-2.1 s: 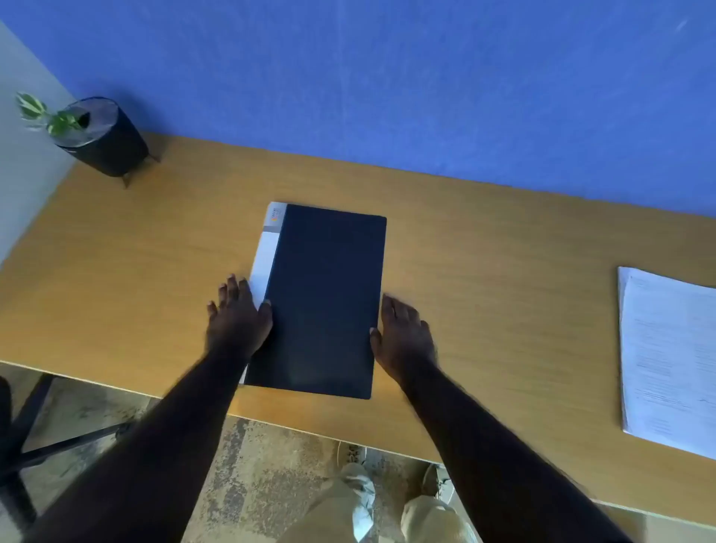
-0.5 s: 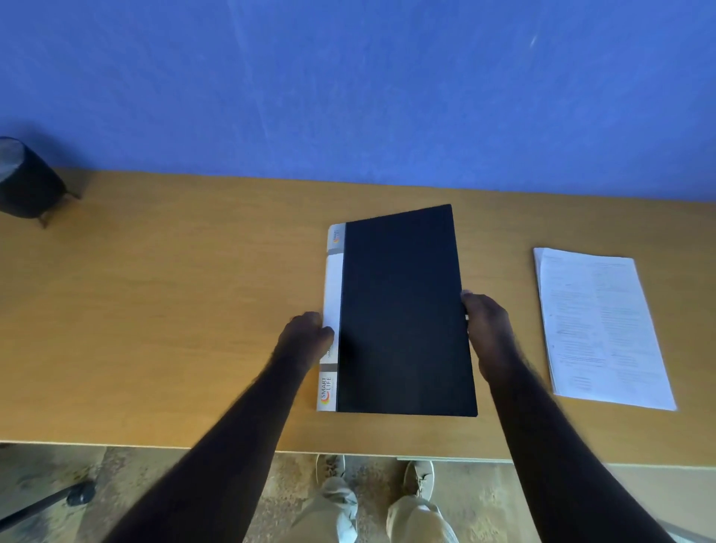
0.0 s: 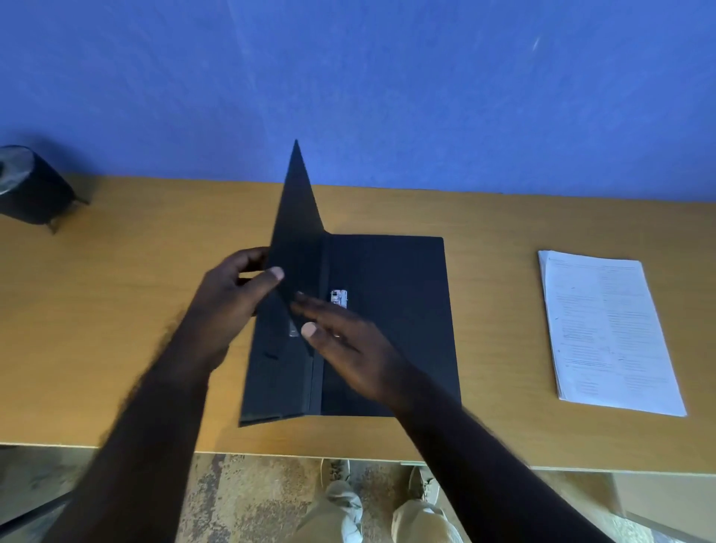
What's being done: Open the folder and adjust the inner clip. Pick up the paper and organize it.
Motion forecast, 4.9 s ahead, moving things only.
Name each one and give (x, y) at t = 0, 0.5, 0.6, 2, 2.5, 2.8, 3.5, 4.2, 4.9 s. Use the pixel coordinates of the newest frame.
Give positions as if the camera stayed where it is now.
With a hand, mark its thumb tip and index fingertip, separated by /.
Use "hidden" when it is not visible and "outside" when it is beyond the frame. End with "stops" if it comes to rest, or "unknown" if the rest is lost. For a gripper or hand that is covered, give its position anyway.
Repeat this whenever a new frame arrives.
black clip folder: (347, 319) (313, 320) (314, 321) stops
left hand: (279, 267)/(282, 250) (167, 316)/(168, 295) (167, 324)/(163, 303) (336, 336)/(321, 338) (333, 305)/(334, 318) (336, 293)/(341, 298) (360, 289)/(357, 275) (525, 338)/(513, 298) (560, 337)/(545, 327)
right hand: (306, 328)/(296, 303) (394, 361)/(422, 321) (394, 369)/(422, 326) (392, 375)/(421, 327) (391, 374)/(421, 327) (390, 375)/(420, 327) (404, 364)/(429, 323) (559, 356)/(591, 329) (657, 375)/(672, 364)

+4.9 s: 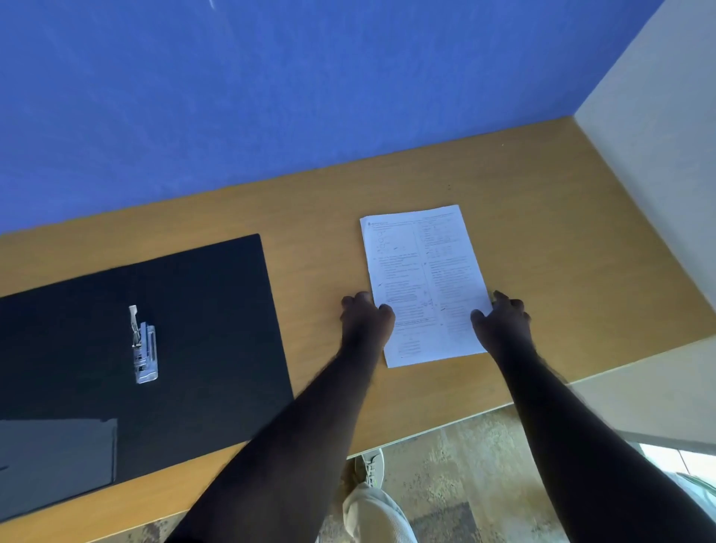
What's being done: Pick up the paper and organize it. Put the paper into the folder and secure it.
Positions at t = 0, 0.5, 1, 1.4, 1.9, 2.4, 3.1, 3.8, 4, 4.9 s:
stack of printed papers: (426, 284) (425, 287) (425, 288) (426, 288) (377, 268) (354, 249) (366, 252) (300, 319) (276, 323) (209, 341)
left hand: (380, 307)/(374, 298) (372, 307)/(377, 304) (371, 307)/(375, 304) (372, 301)/(368, 299) (326, 252)/(332, 236) (290, 253)/(298, 228) (304, 268)/(308, 245) (252, 311)/(258, 310) (220, 320)/(227, 316) (130, 318)/(134, 323)
right hand: (479, 314)/(497, 297) (471, 313)/(472, 314) (459, 307)/(467, 306) (463, 308)/(461, 301) (423, 302)/(416, 281) (391, 274)/(395, 256) (389, 273)/(396, 245) (339, 312)/(328, 297) (315, 322)/(308, 310) (249, 338)/(249, 326)

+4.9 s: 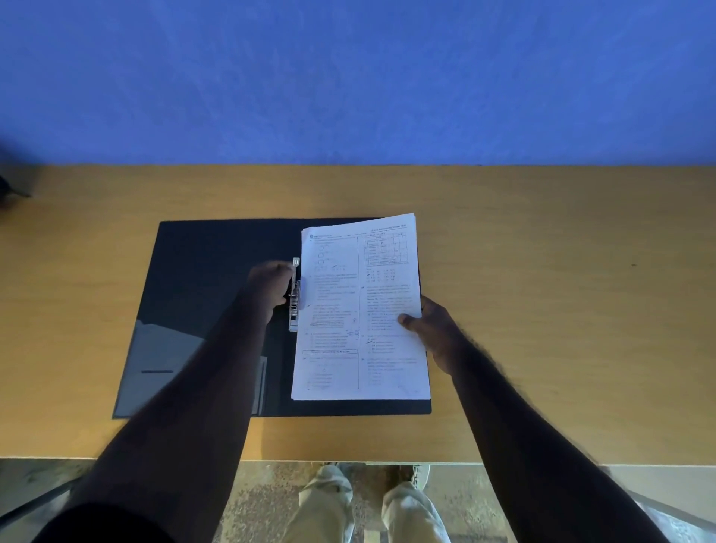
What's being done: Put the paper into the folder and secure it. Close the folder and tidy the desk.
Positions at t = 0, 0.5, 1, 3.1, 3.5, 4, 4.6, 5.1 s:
black clip folder: (280, 315) (280, 315) (280, 315) hidden (282, 312) (353, 311) (355, 315) (357, 317)
left hand: (290, 269)/(294, 274) (287, 266)/(294, 281) (288, 308)/(281, 313) unknown
right hand: (399, 318)/(395, 306) (391, 314)/(393, 300) (384, 312)/(404, 294) (364, 335)/(376, 295) (363, 337)/(374, 295) (391, 351)/(387, 310) (453, 329)/(447, 304) (407, 342)/(420, 319)

